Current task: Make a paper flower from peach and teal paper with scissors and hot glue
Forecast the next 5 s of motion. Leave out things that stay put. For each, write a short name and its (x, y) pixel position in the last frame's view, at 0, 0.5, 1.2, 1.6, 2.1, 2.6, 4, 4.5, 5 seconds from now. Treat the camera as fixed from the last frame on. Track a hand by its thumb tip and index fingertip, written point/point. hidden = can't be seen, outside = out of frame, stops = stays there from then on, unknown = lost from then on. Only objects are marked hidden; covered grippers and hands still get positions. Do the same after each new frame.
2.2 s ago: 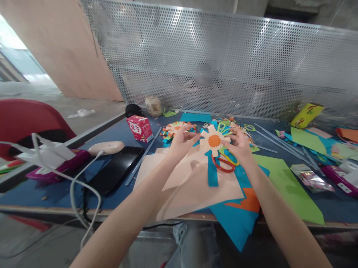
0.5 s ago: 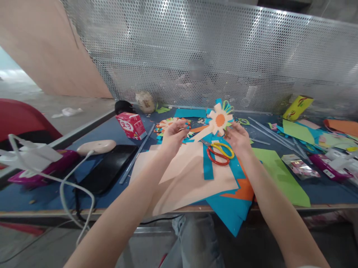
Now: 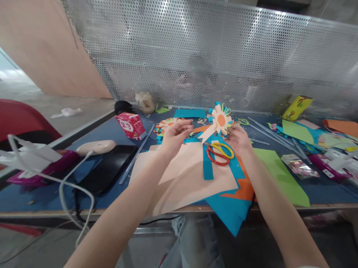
peach and teal paper flower with orange center and green loops: (222, 121) (205, 141) (202, 147) (203, 147) (202, 147) (199, 145) (201, 133) (204, 136) (209, 131)
left hand: (193, 129)/(191, 122) (195, 130)/(191, 119) (205, 141)/(203, 136) (209, 143)/(206, 139) (207, 141)/(203, 135) (195, 132)/(197, 132) (128, 157)/(104, 151) (82, 180)/(88, 163) (97, 172)/(106, 152)
right hand: (228, 128)/(231, 126) (215, 136)/(218, 131) (209, 141)/(206, 142) (214, 140)/(212, 143) (224, 135)/(225, 140) (231, 112)/(234, 117) (211, 124)/(215, 126) (215, 125)/(217, 128) (220, 123)/(223, 127)

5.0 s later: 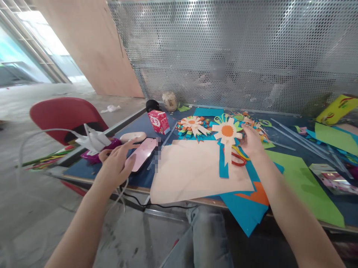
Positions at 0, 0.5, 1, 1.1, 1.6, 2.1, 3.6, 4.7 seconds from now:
peach and teal paper flower with orange center and green loops: (228, 131) (226, 133) (227, 134) (227, 133) (227, 134) (226, 133) (218, 130) (219, 129)
left hand: (135, 157)/(140, 142) (124, 166)/(131, 162) (121, 166)/(131, 162) (123, 165)/(130, 160) (135, 162)/(138, 141) (145, 158)/(142, 136) (218, 132)/(214, 133) (217, 131)/(205, 135)
right hand: (240, 123)/(242, 127) (239, 125)/(241, 127) (239, 125)/(240, 127) (239, 124)/(240, 126) (239, 124)/(240, 127) (239, 124)/(239, 125) (238, 125)/(237, 124) (232, 131)/(234, 129)

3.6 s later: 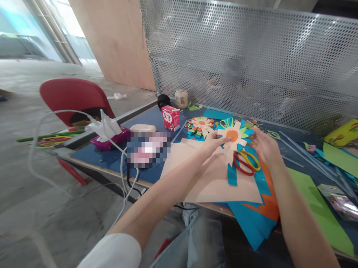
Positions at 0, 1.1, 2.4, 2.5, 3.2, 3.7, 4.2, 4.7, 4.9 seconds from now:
peach and teal paper flower with orange center and green loops: (232, 136) (232, 135) (233, 139) (233, 139) (231, 135) (229, 134) (231, 137) (235, 141) (237, 144)
left hand: (233, 138)/(227, 138) (231, 137)/(217, 139) (234, 139)/(229, 137) (234, 138)/(229, 137) (231, 136)/(225, 136) (228, 136)/(223, 135) (231, 138)/(226, 135) (233, 142)/(228, 140) (234, 143)/(230, 142)
right hand: (254, 134)/(251, 132) (247, 139)/(247, 138) (241, 145)/(242, 144) (242, 145)/(241, 144) (252, 138)/(250, 138) (260, 135)/(259, 137) (310, 131)/(305, 131) (244, 142)/(244, 136) (247, 140)/(245, 136)

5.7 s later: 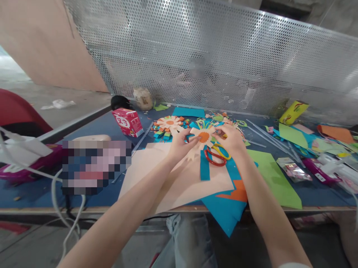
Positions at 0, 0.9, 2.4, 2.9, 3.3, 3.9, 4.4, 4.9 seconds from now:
peach and teal paper flower with orange center and green loops: (204, 137) (205, 139) (204, 137) (206, 139) (196, 157) stops
left hand: (199, 137)/(192, 140) (201, 138)/(195, 141) (201, 137)/(197, 138) (202, 137)/(200, 140) (197, 136)/(193, 129) (205, 105)/(206, 104) (214, 74)/(216, 72) (216, 129)/(217, 127)
right hand: (212, 134)/(213, 133) (231, 121)/(230, 123) (235, 120)/(238, 117) (237, 113)/(235, 102) (223, 108)/(223, 97) (223, 113)/(225, 104) (198, 136)/(195, 132) (217, 104)/(215, 104)

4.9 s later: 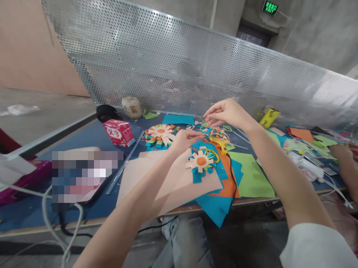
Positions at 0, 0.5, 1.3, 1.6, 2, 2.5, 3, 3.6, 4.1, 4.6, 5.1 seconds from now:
left hand: (205, 137)/(205, 135) (202, 124)/(200, 122) (191, 127)/(193, 125) (187, 126)/(188, 121) (196, 140)/(197, 134) (197, 139)/(198, 138) (188, 129)/(199, 136) (185, 128)/(200, 135) (180, 126)/(197, 134) (187, 128)/(203, 138) (198, 144)/(205, 142)
right hand: (204, 118)/(203, 118) (217, 112)/(215, 111) (226, 101)/(216, 106) (205, 120)/(193, 116) (207, 130)/(191, 126) (200, 141)/(193, 132) (202, 140)/(197, 137) (208, 137)/(201, 136) (200, 140)/(197, 136) (205, 137)/(203, 136) (209, 137)/(203, 140)

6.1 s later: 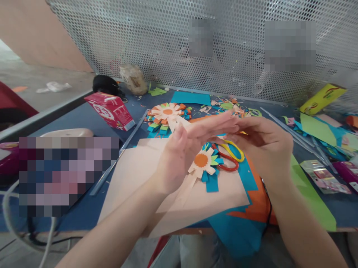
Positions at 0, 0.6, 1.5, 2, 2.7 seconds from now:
left hand: (185, 106)/(230, 117) (208, 117)/(211, 110) (206, 118)/(212, 114) (215, 133)/(218, 122) (211, 127)/(206, 116)
right hand: (229, 136)/(233, 125) (236, 122)/(235, 119) (218, 136)/(219, 131) (223, 136)/(217, 125) (225, 134)/(220, 127)

